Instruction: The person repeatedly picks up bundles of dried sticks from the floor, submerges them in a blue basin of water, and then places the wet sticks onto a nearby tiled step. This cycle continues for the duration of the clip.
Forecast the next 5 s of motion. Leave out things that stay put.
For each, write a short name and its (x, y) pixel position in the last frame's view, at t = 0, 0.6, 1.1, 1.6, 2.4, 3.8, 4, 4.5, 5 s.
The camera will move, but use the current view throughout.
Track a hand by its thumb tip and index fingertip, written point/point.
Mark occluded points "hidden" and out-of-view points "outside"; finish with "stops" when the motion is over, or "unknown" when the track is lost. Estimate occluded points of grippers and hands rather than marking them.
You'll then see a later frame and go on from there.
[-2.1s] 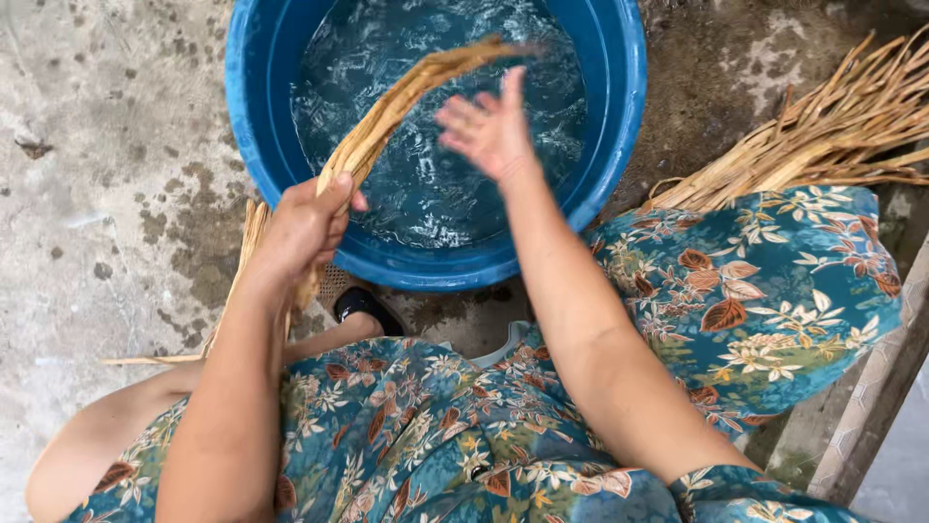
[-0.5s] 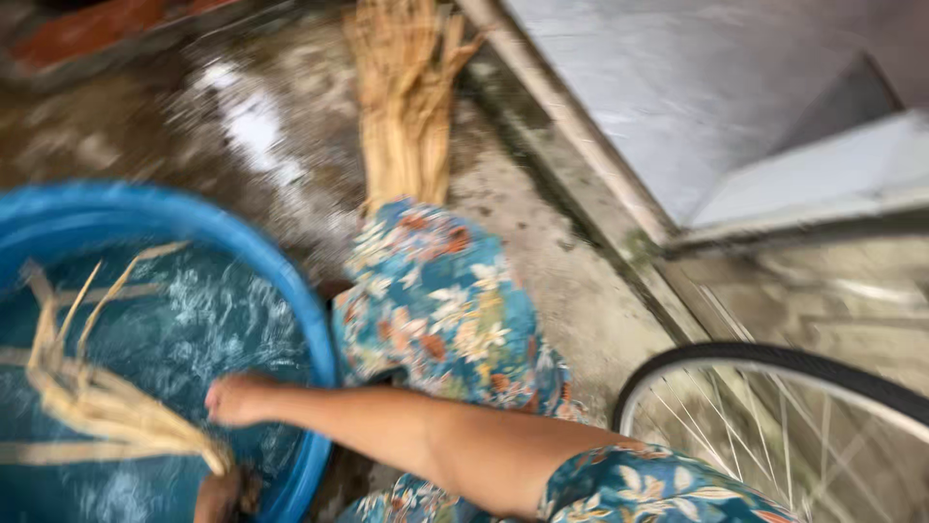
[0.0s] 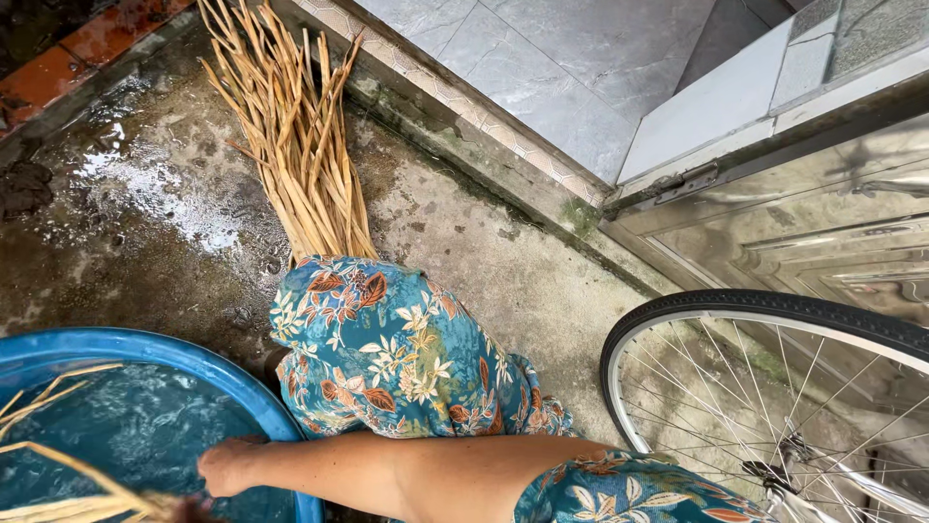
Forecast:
bundle of dried stalks: (118, 510) (126, 472) (119, 479) (177, 494) outside outside outside outside outside
right hand: (197, 497)/(199, 486) (189, 490)/(192, 484) (212, 395)/(248, 353) (181, 520)/(190, 518) outside outside outside (198, 344)/(192, 361) outside

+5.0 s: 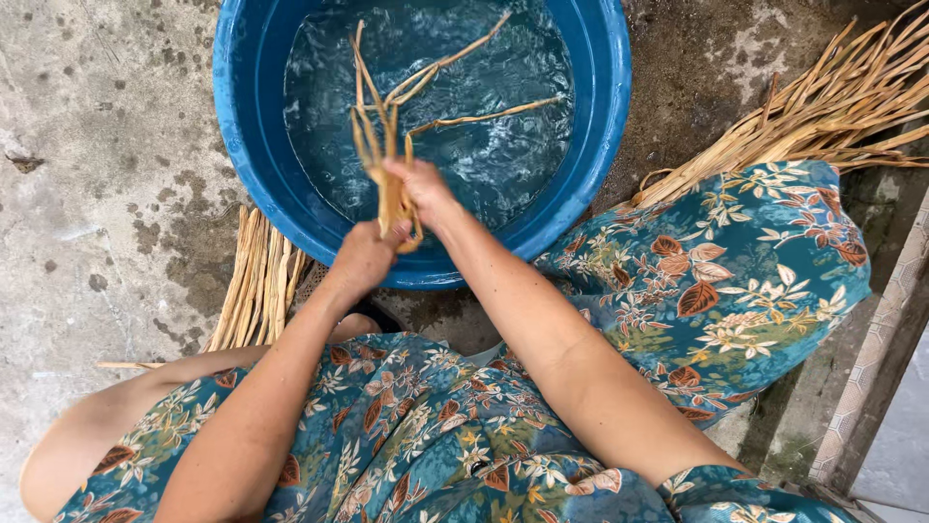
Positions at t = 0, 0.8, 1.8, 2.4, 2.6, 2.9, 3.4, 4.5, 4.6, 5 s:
bundle of dried stalks: (389, 163) (455, 147) (421, 127) (447, 112) (414, 125) (388, 164) (537, 6) (710, 218) (709, 214) hidden
left hand: (410, 223)/(403, 246) (439, 237)/(443, 268) (434, 209)/(426, 205) (432, 187)/(435, 199) (437, 176)/(434, 183) (338, 116)/(347, 128) (323, 110)/(346, 117) (268, 147)/(293, 151) (256, 142)/(281, 146) (126, 144)/(138, 140)
right hand: (384, 151)/(382, 156) (449, 106)/(441, 125) (411, 196)/(413, 197) (462, 184)/(468, 189) (410, 244)/(417, 251) (448, 186)/(464, 195) (828, 98)/(823, 127) (664, 237)/(663, 257) (661, 239)/(657, 262) (778, 157)/(805, 165)

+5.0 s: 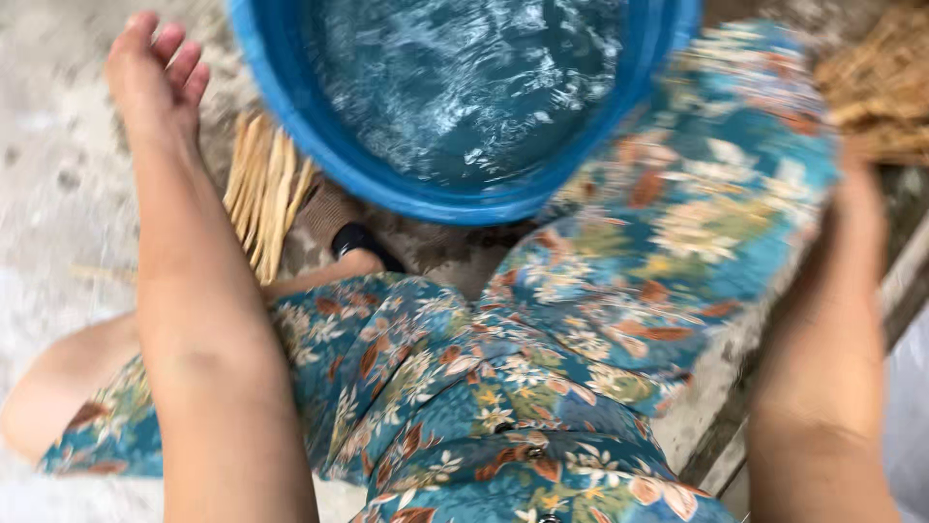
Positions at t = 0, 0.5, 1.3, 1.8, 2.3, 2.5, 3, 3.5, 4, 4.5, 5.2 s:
bundle of dried stalks: hidden (243, 187) (246, 165) (161, 95) (433, 17) (434, 47) stops
left hand: (141, 18)/(152, 17) (239, 191)/(227, 188) (264, 181)/(247, 178) outside (410, 38)/outside (402, 97)/(397, 50) (395, 124)/(379, 65) (392, 104)/(381, 42) (398, 97)/(380, 33) (400, 102)/(383, 38) (400, 108)/(386, 48)

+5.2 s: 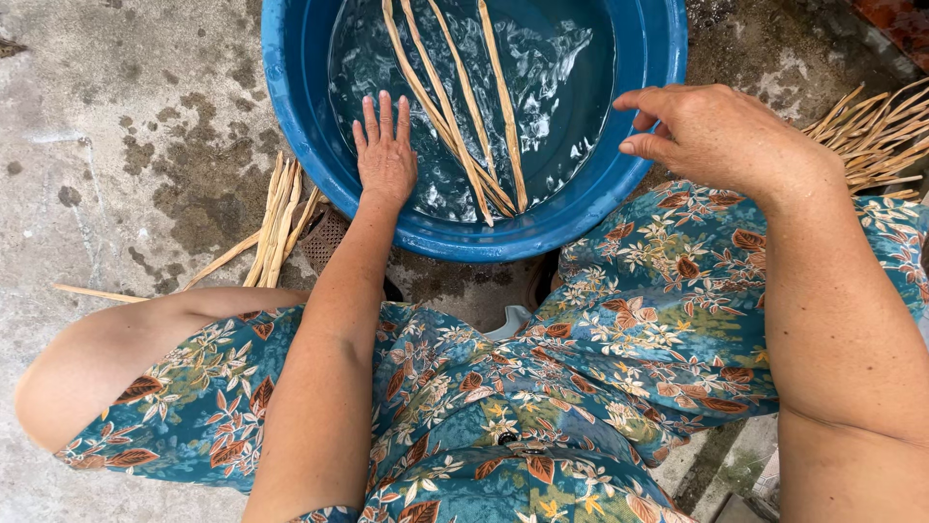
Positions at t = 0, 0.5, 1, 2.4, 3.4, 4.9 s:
bundle of dried stalks: (462, 113) (462, 113) (462, 113) (444, 94) (529, 165) (504, 161)
left hand: (410, 151)/(403, 98) (418, 179)/(409, 135) (427, 181)/(420, 162) (456, 160)/(449, 174) (440, 222)/(427, 224) (454, 196)/(437, 230)
right hand: (628, 148)/(625, 99) (624, 147)/(620, 101) (574, 96)/(586, 85) (432, 186)/(428, 183) (548, 89)/(532, 93) (488, 88)/(485, 94)

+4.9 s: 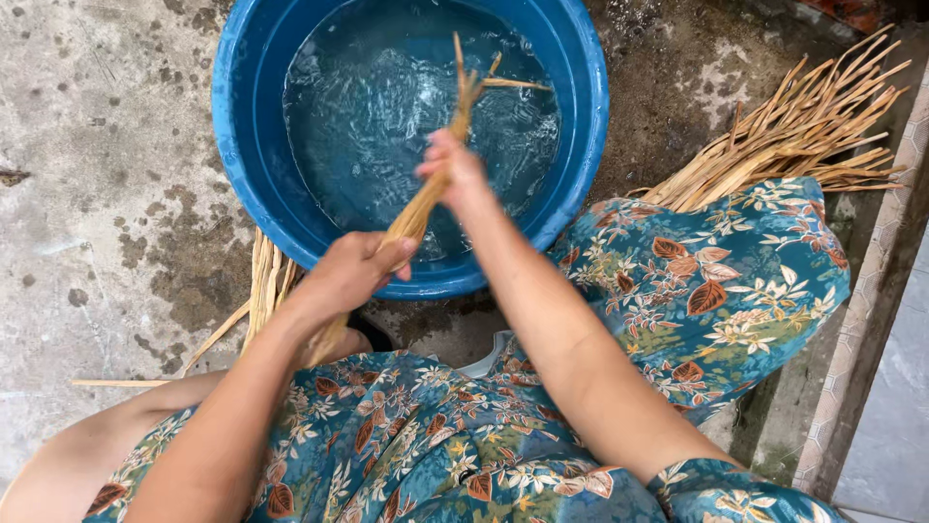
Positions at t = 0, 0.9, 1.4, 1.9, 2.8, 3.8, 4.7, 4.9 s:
bundle of dried stalks: (418, 206) (346, 154) (312, 173) (334, 175) (258, 192) (303, 204) (322, 216) (251, 215)
left hand: (403, 240)/(396, 274) (348, 200)/(355, 211) (306, 199)/(316, 218) (324, 187)/(346, 215) (267, 215)/(267, 225) (298, 222)/(308, 225) (309, 238)/(312, 243) (250, 238)/(256, 249)
right hand: (438, 129)/(437, 135) (373, 166)/(371, 169) (533, 125)/(525, 133) (354, 164)/(354, 174) (526, 112)/(510, 120) (498, 115)/(491, 119) (445, 131)/(436, 145) (524, 128)/(512, 128)

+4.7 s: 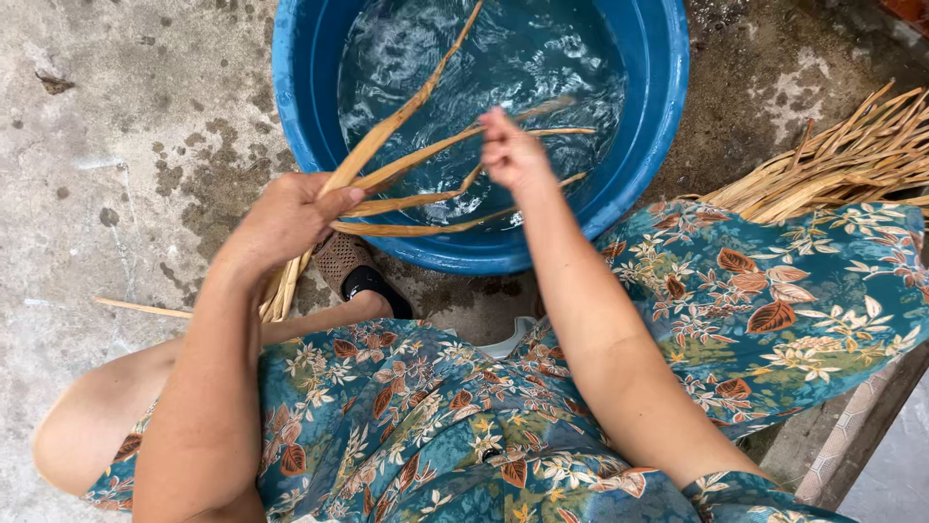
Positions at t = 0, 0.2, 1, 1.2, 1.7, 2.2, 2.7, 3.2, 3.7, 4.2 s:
bundle of dried stalks: (363, 174) (298, 162) (382, 196) (369, 189) (394, 189) (358, 161) (400, 147) (447, 124) (451, 125) (407, 111)
left hand: (356, 194)/(356, 200) (300, 185)/(302, 197) (358, 212)/(350, 210) (324, 201)/(324, 201) (395, 212)/(392, 211) (334, 162)/(336, 168) (397, 184)/(350, 137) (439, 211)/(438, 205) (441, 205)/(447, 236) (402, 163)/(387, 158)
right hand: (498, 106)/(486, 119) (577, 115)/(565, 113) (503, 97)/(489, 109) (562, 90)/(549, 97) (402, 143)/(388, 157) (531, 94)/(512, 108) (396, 136)/(375, 142) (444, 101)/(438, 91) (445, 125)/(440, 120) (510, 127)/(510, 127)

